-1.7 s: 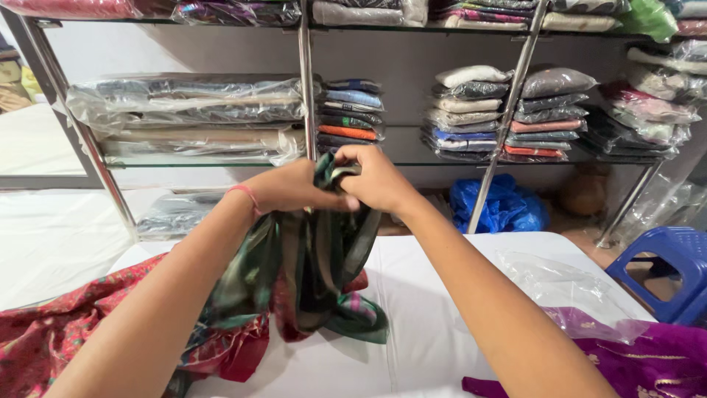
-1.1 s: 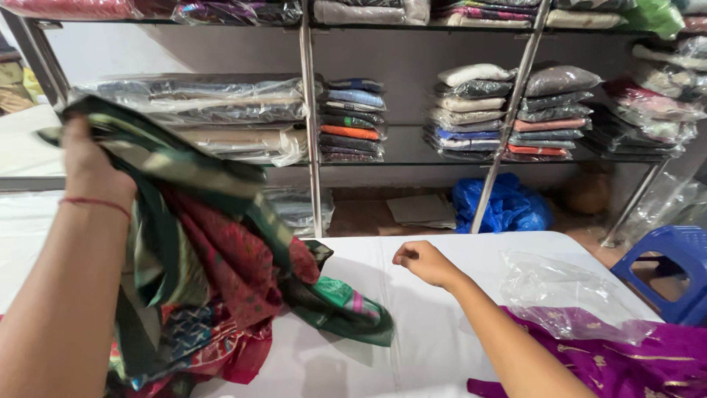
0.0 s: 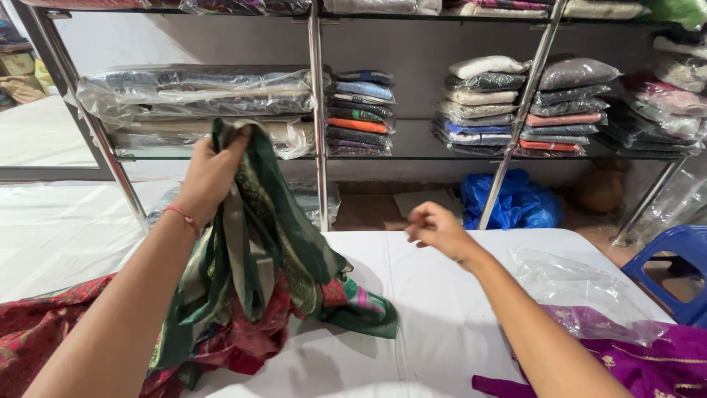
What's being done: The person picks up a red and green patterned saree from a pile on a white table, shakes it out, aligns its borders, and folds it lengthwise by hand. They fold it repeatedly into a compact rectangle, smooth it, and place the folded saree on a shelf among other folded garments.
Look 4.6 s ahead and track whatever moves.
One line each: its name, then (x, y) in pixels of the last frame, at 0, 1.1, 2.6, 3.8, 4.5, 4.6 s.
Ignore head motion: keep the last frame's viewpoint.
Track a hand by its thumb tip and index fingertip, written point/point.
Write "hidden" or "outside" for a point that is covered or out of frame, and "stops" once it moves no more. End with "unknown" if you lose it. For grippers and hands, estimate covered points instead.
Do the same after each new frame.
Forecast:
red and green patterned saree: (249, 276) (293, 256) (330, 249) (356, 240) (308, 270) (307, 279)
left hand: (247, 130)/(247, 155) (253, 132)/(246, 154) (277, 214)/(282, 198) (304, 235)/(301, 222) (258, 164)/(247, 150) (319, 160)/(326, 143)
right hand: (411, 230)/(414, 222) (428, 215)/(423, 213) (410, 150)/(411, 142) (479, 125)/(470, 130) (399, 176)/(404, 156) (344, 196)/(337, 155)

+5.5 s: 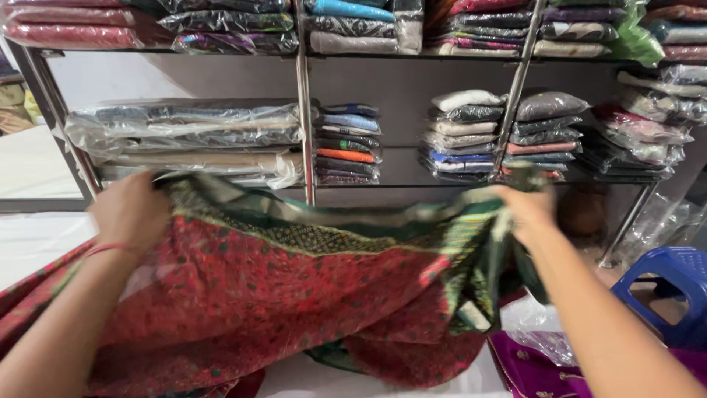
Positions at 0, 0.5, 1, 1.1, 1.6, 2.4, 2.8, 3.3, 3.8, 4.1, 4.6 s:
red and green patterned saree: (304, 287) (318, 293) (341, 288) (335, 295) (339, 277) (394, 292) (401, 310) (360, 319) (393, 307) (398, 307) (369, 324)
left hand: (158, 194)/(155, 188) (291, 208)/(297, 185) (182, 215)/(179, 203) (228, 203)/(226, 185) (269, 210)/(271, 190) (374, 240)/(365, 221) (287, 255)/(295, 252) (361, 227)/(362, 197) (294, 211)/(295, 213) (233, 239)/(226, 220) (390, 199)/(381, 172)
right hand: (493, 190)/(511, 175) (403, 176)/(402, 173) (519, 195)/(529, 180) (446, 199)/(458, 170) (479, 142)/(480, 145) (542, 140)/(565, 162) (606, 180)/(658, 174) (407, 236)/(405, 226) (536, 184)/(543, 178) (585, 191)/(602, 184) (389, 230)/(383, 196)

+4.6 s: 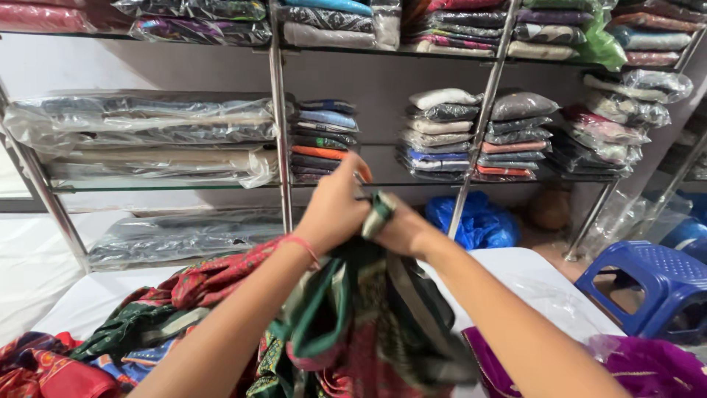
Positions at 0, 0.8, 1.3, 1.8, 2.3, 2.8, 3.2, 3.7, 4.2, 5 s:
red and green patterned saree: (348, 326) (361, 313) (359, 285) (335, 335) (332, 270) (346, 298) (319, 305) (318, 310) (319, 310) (263, 298)
left hand: (368, 199)/(359, 171) (290, 201)/(289, 189) (215, 223)/(217, 206) (173, 223)/(181, 220) (242, 190)/(241, 183) (332, 285)/(325, 281) (307, 323)/(334, 326) (342, 341)/(346, 319) (303, 308)/(322, 323) outside/(24, 83)
right hand: (368, 229)/(361, 195) (419, 199)/(423, 185) (484, 164)/(487, 156) (428, 334)/(416, 320) (486, 237)/(484, 234) (329, 348)/(328, 313) (357, 359)/(345, 335) (345, 345)/(354, 359) (347, 365)/(358, 359) (374, 310)/(375, 299)

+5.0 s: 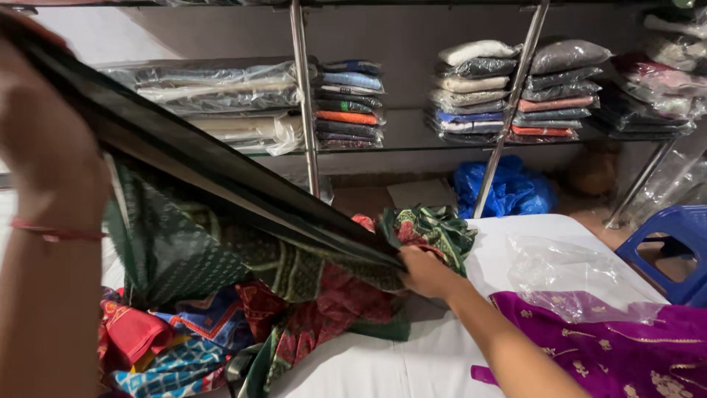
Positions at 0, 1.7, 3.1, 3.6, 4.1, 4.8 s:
red and green patterned saree: (293, 260) (352, 295) (319, 301) (344, 276) (272, 274) (346, 286)
left hand: outside/(61, 53) (366, 239)/(336, 186) (185, 177)/(200, 155) (330, 178)/(340, 156) (58, 115)/(44, 95) (352, 202)/(353, 187)
right hand: (400, 274)/(401, 264) (424, 209)/(426, 209) (431, 222)/(434, 222) (394, 204)/(397, 201) (422, 267)/(429, 266) (382, 200)/(382, 197)

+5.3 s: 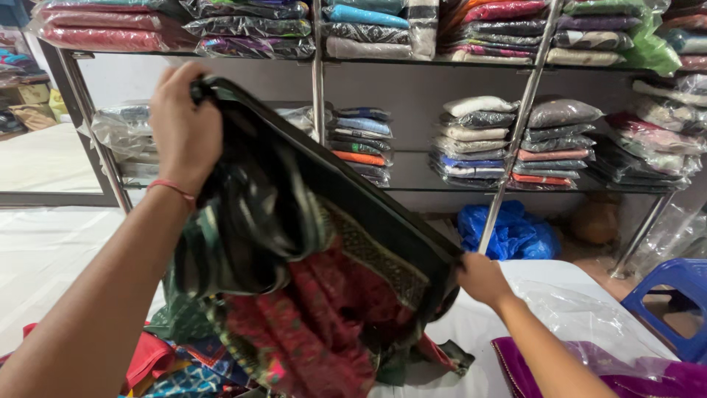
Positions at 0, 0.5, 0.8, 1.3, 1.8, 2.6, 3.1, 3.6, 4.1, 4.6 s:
red and green patterned saree: (315, 271) (329, 323) (345, 327) (324, 273) (302, 274) (376, 37) (367, 13) (361, 45) (348, 132) (336, 266)
left hand: (199, 105)/(205, 78) (316, 223)/(302, 197) (357, 218)/(356, 211) (244, 120)/(242, 98) (168, 144)/(164, 132) outside outside outside (225, 33)/(224, 20) (252, 217)/(260, 211)
right hand: (459, 270)/(462, 266) (412, 239)/(414, 240) (385, 223)/(387, 220) (454, 258)/(458, 255) (524, 242)/(527, 241) outside outside outside (577, 17)/(571, 39) (570, 267)/(576, 266)

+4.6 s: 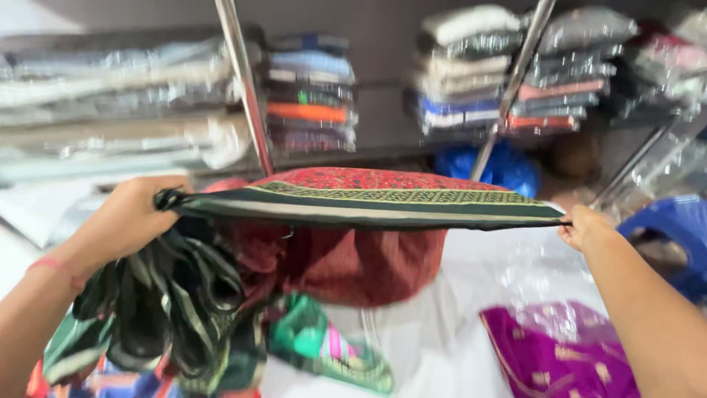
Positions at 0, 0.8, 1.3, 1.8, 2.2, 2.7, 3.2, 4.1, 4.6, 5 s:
red and green patterned saree: (298, 249) (297, 386) (304, 378) (303, 392) (305, 365) (289, 303) (287, 309) (285, 325) (297, 363) (304, 364)
left hand: (172, 213)/(182, 201) (334, 273)/(362, 266) (361, 285)/(377, 279) (376, 295)/(390, 242) (339, 158)/(357, 150) outside (282, 11)/(288, 3) (141, 84)/(144, 66) (312, 231)/(322, 194) (385, 264)/(382, 247)
right hand: (553, 210)/(559, 208) (368, 286)/(365, 251) (381, 309)/(381, 277) (385, 304)/(381, 270) (385, 321)/(394, 296) (452, 313)/(447, 293) (429, 308)/(429, 304) (435, 323)/(437, 305) (425, 285)/(416, 267) (408, 273)/(399, 255)

